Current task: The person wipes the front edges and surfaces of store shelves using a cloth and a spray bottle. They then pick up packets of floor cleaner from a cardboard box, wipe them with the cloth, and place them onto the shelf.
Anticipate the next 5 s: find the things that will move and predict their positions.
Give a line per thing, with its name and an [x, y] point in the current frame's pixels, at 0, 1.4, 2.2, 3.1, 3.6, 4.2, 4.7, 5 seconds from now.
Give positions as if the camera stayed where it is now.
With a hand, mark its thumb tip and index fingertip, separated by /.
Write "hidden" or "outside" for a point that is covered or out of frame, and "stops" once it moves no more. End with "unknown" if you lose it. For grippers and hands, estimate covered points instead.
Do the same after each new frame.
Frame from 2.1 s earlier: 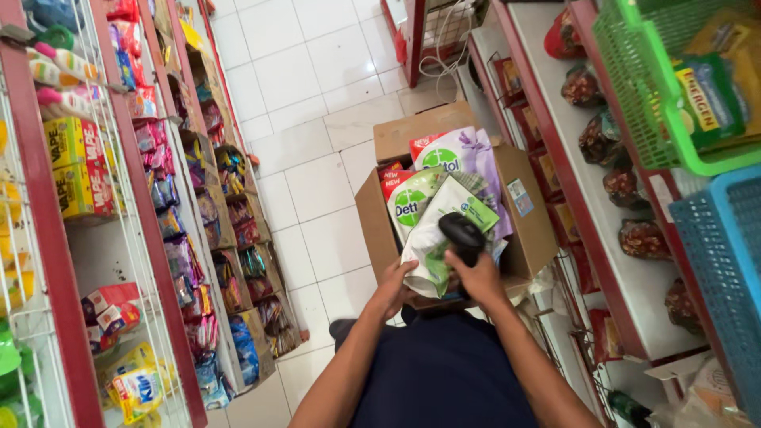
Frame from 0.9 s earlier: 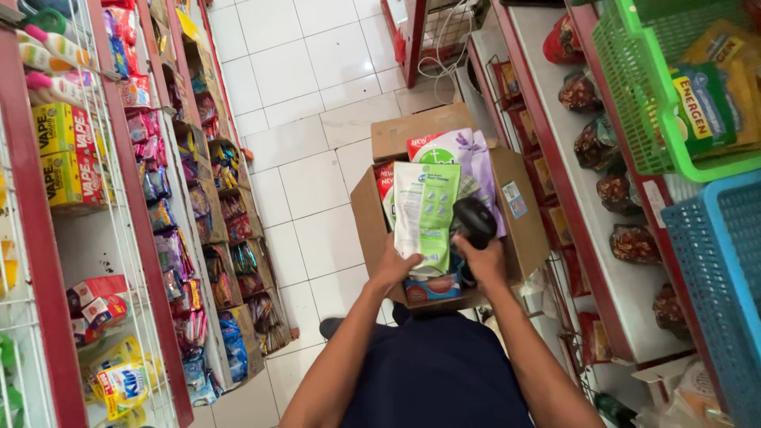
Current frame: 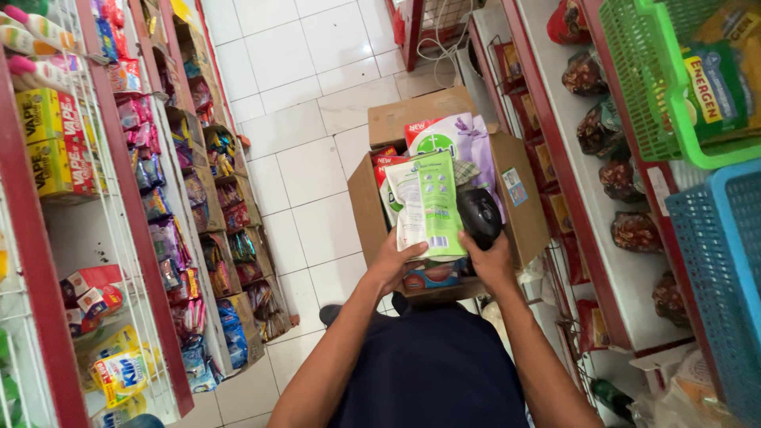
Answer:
green Dettol floor cleaner pouch: [424, 207] [402, 229] [237, 330] outside outside outside outside outside
black handheld barcode scanner: [479, 218] [458, 230] hidden hidden hidden hidden hidden hidden
left hand: [425, 246]/[418, 223] [410, 277]/[396, 240] [269, 355]/[264, 321] outside outside outside outside outside
right hand: [461, 235]/[471, 224] [434, 245]/[438, 224] [324, 301]/[277, 266] outside outside outside outside outside

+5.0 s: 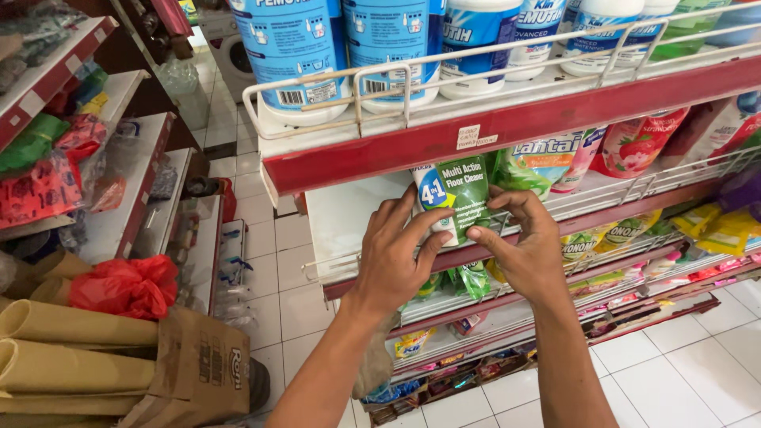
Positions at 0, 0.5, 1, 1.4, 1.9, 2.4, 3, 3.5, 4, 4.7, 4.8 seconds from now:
green Dettol floor cleaner pouch: [453, 190] [460, 178] [462, 176] [451, 181] [448, 186] [464, 177] hidden hidden hidden hidden hidden
left hand: [452, 236]/[447, 210] [449, 215]/[454, 194] [453, 217]/[448, 203] [457, 255]/[434, 224] [458, 249]/[437, 217] [493, 247]/[480, 223] outside outside outside outside outside
right hand: [469, 232]/[492, 204] [469, 214]/[487, 196] [465, 214]/[472, 211] [466, 220]/[475, 211] [468, 216]/[468, 206] [515, 234]/[514, 217] outside outside outside outside outside

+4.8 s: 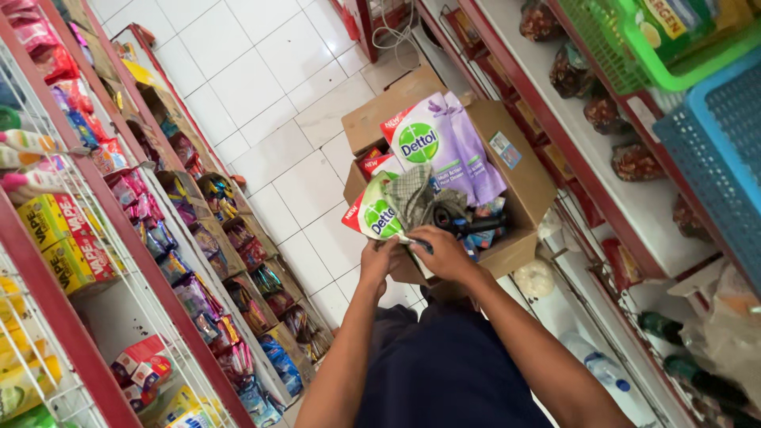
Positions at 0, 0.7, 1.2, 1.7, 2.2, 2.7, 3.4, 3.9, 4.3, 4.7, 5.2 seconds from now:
green Dettol floor cleaner pouch: [383, 216] [404, 222] [421, 227] [438, 222] [419, 228] [401, 217] [390, 214] [398, 220] [402, 224] [388, 189] [396, 223]
grey-green checked cloth: [416, 194] [428, 185] [456, 178] [432, 202] [406, 208] [411, 234] [392, 229] [421, 231] [427, 207] [437, 218] [455, 232]
left hand: [395, 238]/[392, 235] [391, 233]/[394, 238] [398, 231]/[410, 228] [417, 222]/[427, 210] [392, 225]/[403, 223] [378, 225]/[390, 218] [375, 224]/[388, 219] [413, 233]/[401, 224] [406, 235]/[401, 222] [392, 203]/[392, 189] [395, 228]/[401, 210]
right hand: [415, 245]/[412, 232] [442, 201]/[444, 194] [463, 188]/[472, 182] [439, 199]/[437, 168] [422, 212]/[416, 188] [417, 261]/[403, 243] [402, 249]/[396, 227] [434, 246]/[440, 225] [436, 216]/[435, 194] [435, 246]/[423, 226] [446, 233]/[438, 214]

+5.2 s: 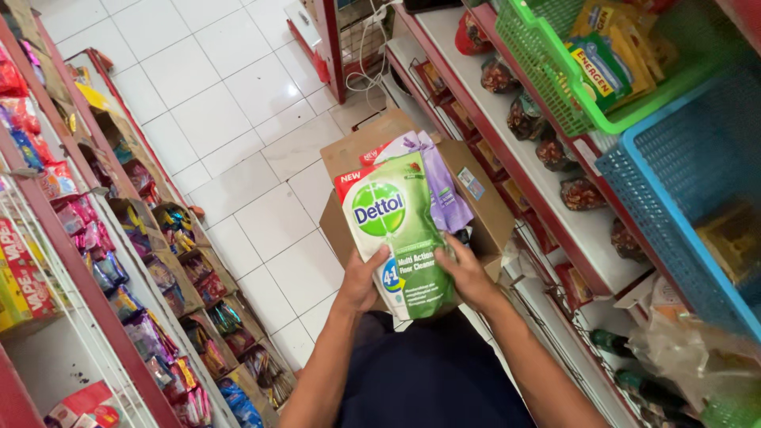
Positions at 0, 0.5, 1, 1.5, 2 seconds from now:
green Dettol floor cleaner pouch: [396, 238] [398, 249] [379, 246] [392, 263] [365, 242]
grey-green checked cloth: [455, 244] [460, 292] [380, 260] [355, 246] [361, 282]
left hand: [387, 248]/[391, 232] [387, 262]/[371, 234] [354, 260]/[388, 245] [364, 265]/[392, 260] [335, 262]/[365, 246]
right hand: [435, 252]/[426, 235] [410, 276]/[408, 242] [389, 290]/[387, 260] [368, 258]/[357, 233] [374, 296]/[362, 277]

